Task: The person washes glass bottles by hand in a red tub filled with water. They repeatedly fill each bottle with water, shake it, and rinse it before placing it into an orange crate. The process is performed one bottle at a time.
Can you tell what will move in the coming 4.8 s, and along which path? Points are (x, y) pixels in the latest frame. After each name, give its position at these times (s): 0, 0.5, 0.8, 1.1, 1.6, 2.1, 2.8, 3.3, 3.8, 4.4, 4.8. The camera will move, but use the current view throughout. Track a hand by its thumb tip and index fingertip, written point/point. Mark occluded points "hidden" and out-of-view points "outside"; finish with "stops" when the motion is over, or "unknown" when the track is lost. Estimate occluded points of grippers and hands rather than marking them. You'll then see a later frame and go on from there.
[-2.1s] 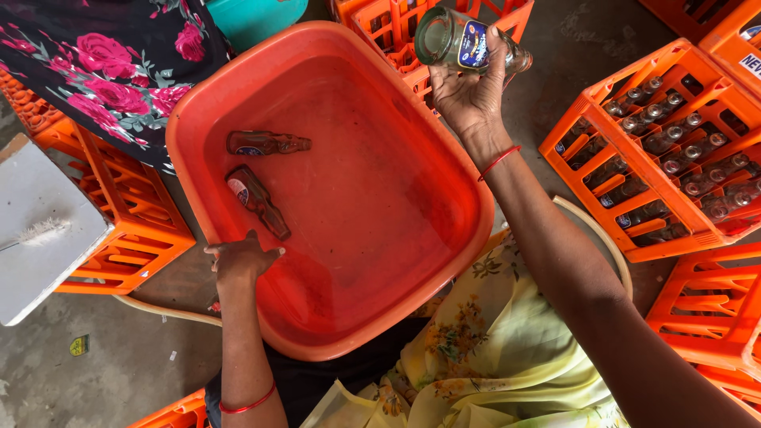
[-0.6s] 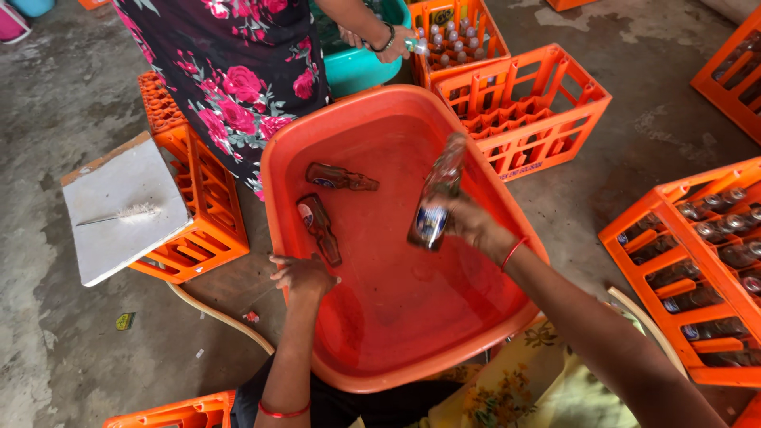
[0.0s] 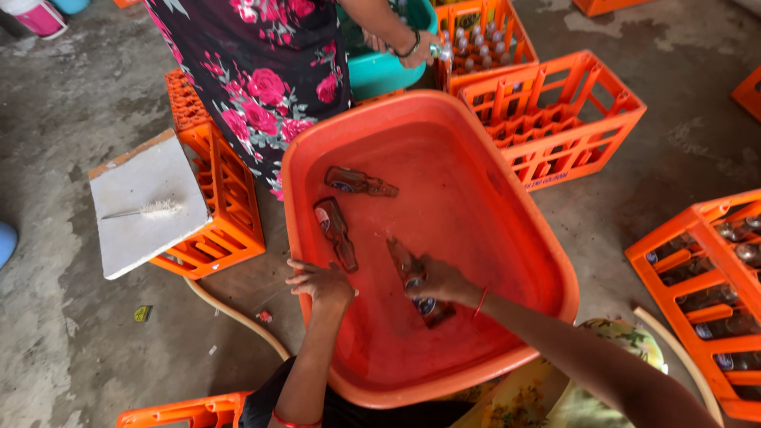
glass bottle with blue and white label: (419, 283) (422, 298) (428, 295) (451, 316) (451, 309) (452, 306) (445, 316) (451, 317) (455, 320) (452, 322) (458, 315)
left hand: (354, 291)/(327, 260) (348, 292)/(322, 261) (320, 268)/(291, 259) (402, 315)/(389, 288) (417, 317)/(414, 290) (410, 318)/(410, 310) (402, 269)/(394, 248) (409, 272)/(407, 236) (389, 298)/(388, 290) (418, 294)/(419, 288) (429, 292)/(430, 280)
right hand: (411, 297)/(419, 269) (418, 300)/(407, 270) (423, 310)/(401, 286) (426, 321)/(429, 307) (427, 309)/(426, 286) (422, 299)/(417, 274) (413, 305)/(414, 286) (419, 310)/(420, 305) (414, 306)/(418, 286) (414, 296)/(417, 281) (422, 294)/(423, 278)

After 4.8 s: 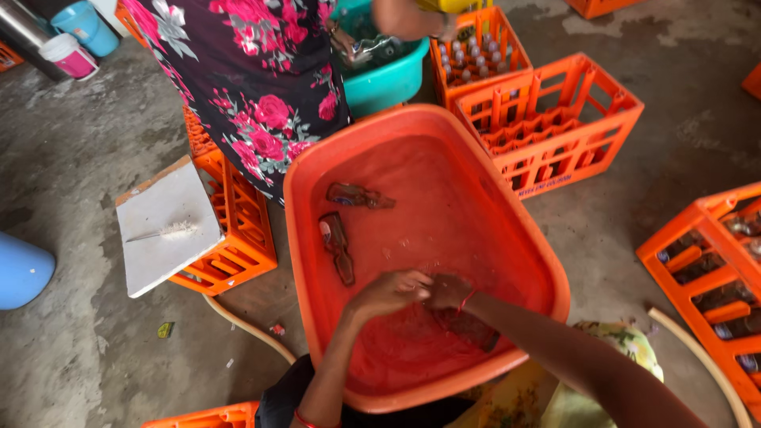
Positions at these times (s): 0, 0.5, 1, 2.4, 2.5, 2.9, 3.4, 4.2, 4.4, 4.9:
glass bottle with blue and white label: (461, 319) (453, 295) (459, 184) (376, 211) (375, 212) (385, 216) (376, 242) (448, 292) (453, 296) (448, 209)
left hand: (424, 294)/(427, 283) (392, 310)/(385, 288) (420, 306)/(413, 269) (345, 209)/(343, 205) (343, 209)/(340, 205) (343, 212)/(337, 206) (369, 228)/(358, 228) (454, 320)/(446, 307) (455, 340)/(450, 318) (450, 289)/(422, 236)
right hand: (424, 299)/(425, 284) (416, 285)/(414, 265) (443, 189)/(461, 160) (476, 190)/(472, 192) (473, 190)/(467, 194) (458, 197)/(453, 198) (470, 265)/(471, 258) (438, 283)/(443, 257) (439, 289)/(444, 273) (428, 225)/(443, 190)

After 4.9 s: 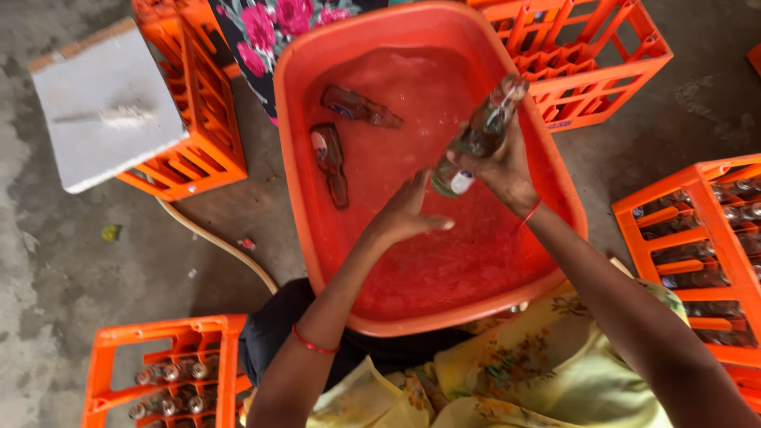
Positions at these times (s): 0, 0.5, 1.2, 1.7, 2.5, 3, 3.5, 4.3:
glass bottle with blue and white label: (479, 138) (446, 132) (428, 124) (425, 123) (400, 119) (384, 125) stops
left hand: (453, 227)/(429, 163) (426, 174)/(404, 130) (386, 158)/(386, 105) (396, 165)/(386, 109) (360, 118)/(350, 119) (337, 107)/(335, 113) (339, 106)/(335, 114) (354, 106)/(340, 106)
right hand: (451, 152)/(478, 112) (534, 74)/(504, 80) (514, 103)/(501, 107) (514, 98)/(498, 84) (478, 101)/(473, 102) (459, 117)/(447, 120) (457, 120)/(445, 125) (455, 118)/(437, 131)

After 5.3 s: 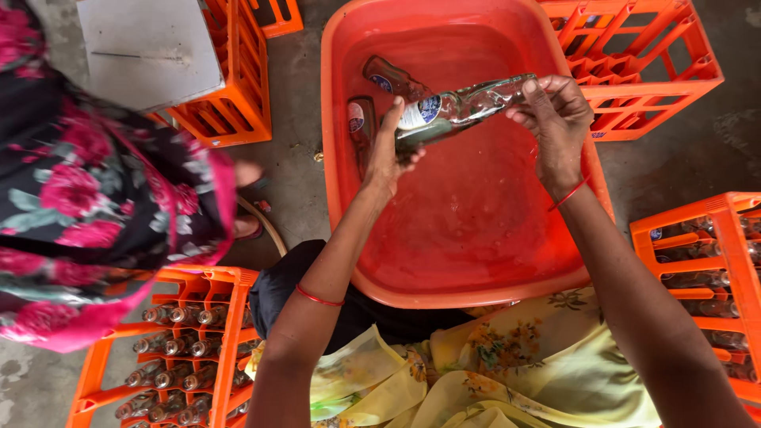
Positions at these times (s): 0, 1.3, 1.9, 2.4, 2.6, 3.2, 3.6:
glass bottle with blue and white label: (459, 109) (471, 117) (465, 125) (462, 130) (461, 132) (473, 147) (471, 147)
left hand: (398, 101)/(416, 124) (442, 155)/(432, 100) (437, 157)/(435, 105) (435, 158)/(435, 108) (430, 159)/(434, 109) (432, 170)/(460, 121) (429, 164)/(467, 128)
right hand: (532, 84)/(535, 89) (539, 104)/(547, 98) (526, 111)/(531, 107) (522, 115)/(525, 116) (521, 115)/(522, 118) (517, 120)/(518, 128) (510, 122)/(510, 129)

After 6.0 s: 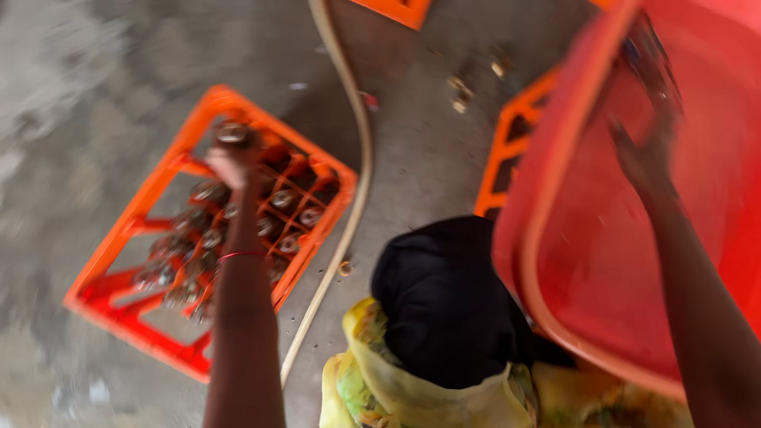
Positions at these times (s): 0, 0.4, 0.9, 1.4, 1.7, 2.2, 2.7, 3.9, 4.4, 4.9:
glass bottle with blue and white label: (235, 147) (249, 135) (244, 122) (301, 175) stops
glass bottle with blue and white label: (648, 62) (625, 106) (618, 190) (661, 281) (684, 312) outside outside outside outside outside
left hand: (256, 134)/(227, 127) (264, 132)/(250, 130) (250, 116)/(238, 119) (568, 186)/(601, 159) (568, 240)/(602, 209) (630, 296)/(621, 270) (607, 286)/(609, 250) (592, 255)/(632, 209) (616, 218)/(653, 153) outside/(731, 162)
right hand: (612, 129)/(648, 88) (578, 113)/(624, 86) (560, 194)/(606, 149) (587, 266)/(600, 221) (627, 281)/(640, 249) outside (653, 208)/(712, 197) (674, 215)/(707, 184) outside outside

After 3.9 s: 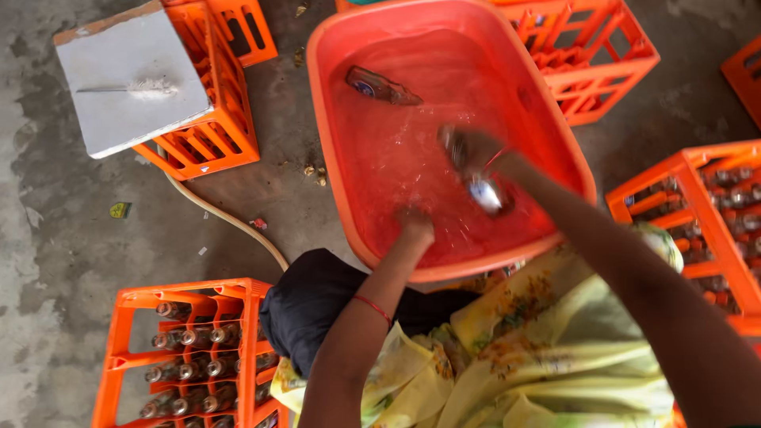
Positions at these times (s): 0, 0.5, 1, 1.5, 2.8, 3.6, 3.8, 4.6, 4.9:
glass bottle with blue and white label: (474, 172) (467, 91) (456, 98) (422, 92) (425, 104) (422, 103) (422, 104) (437, 107) (438, 122)
left hand: (440, 219)/(430, 177) (423, 189)/(405, 143) (420, 121)/(411, 124) (406, 85)/(377, 62) (404, 88)/(380, 81) (404, 86)/(381, 73) (407, 87)/(382, 72) (371, 86)/(407, 115) (415, 112)/(411, 121)
right hand: (450, 163)/(444, 136) (450, 92)/(466, 72) (475, 68)/(475, 51) (517, 71)/(486, 84) (486, 93)/(479, 98) (480, 101)/(472, 105) (477, 104)/(471, 108) (505, 67)/(477, 89) (495, 92)/(486, 108)

